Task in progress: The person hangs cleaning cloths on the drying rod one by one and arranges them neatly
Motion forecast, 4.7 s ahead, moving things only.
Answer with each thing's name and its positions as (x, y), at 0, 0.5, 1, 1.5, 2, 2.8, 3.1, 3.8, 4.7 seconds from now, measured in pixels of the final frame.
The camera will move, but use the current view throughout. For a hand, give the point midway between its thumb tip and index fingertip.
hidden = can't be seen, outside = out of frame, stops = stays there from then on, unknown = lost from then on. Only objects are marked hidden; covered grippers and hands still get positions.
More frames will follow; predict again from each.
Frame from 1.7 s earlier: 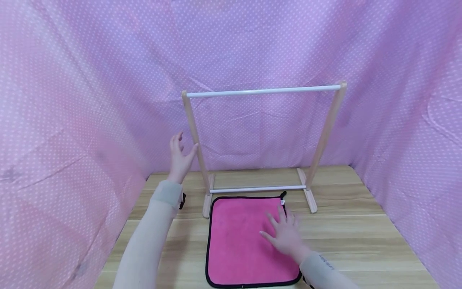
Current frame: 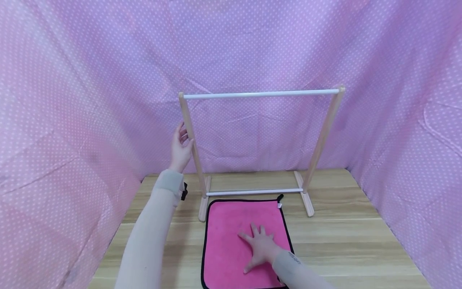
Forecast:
pink cleaning cloth with black trim: (247, 244) (247, 244) (246, 244) (241, 246) (242, 247) (244, 235) (245, 222) (245, 191) (239, 147)
right hand: (238, 255) (240, 256) (240, 257) (241, 261) (244, 257) (245, 237) (246, 223) (247, 190) (244, 142)

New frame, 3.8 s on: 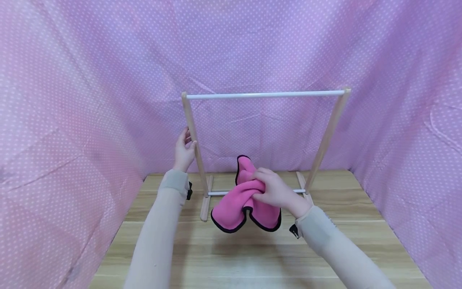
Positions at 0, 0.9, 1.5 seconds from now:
pink cleaning cloth with black trim: (248, 192) (242, 147) (242, 124)
right hand: (249, 191) (248, 143) (248, 116)

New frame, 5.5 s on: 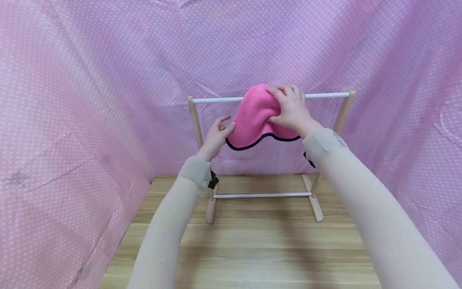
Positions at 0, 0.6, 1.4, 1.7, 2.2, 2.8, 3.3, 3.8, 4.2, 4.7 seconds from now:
pink cleaning cloth with black trim: (261, 114) (265, 114) (270, 116) (269, 109) (267, 108) (256, 109) (260, 100) (263, 111) (263, 115) (261, 116)
left hand: (231, 118) (229, 112) (233, 117) (220, 97) (205, 89) (196, 86) (200, 83) (204, 91) (206, 105) (206, 100)
right hand: (266, 101) (305, 92) (298, 92) (311, 85) (325, 86) (312, 91) (321, 80) (320, 88) (320, 97) (313, 95)

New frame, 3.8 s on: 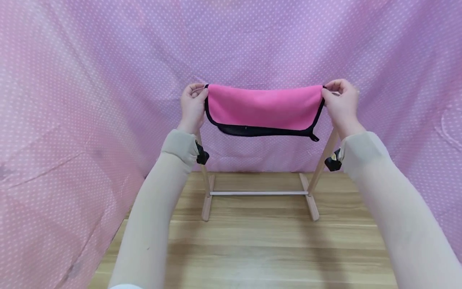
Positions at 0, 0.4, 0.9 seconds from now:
left hand: (204, 86) (205, 100) (206, 95)
right hand: (325, 88) (325, 96) (317, 94)

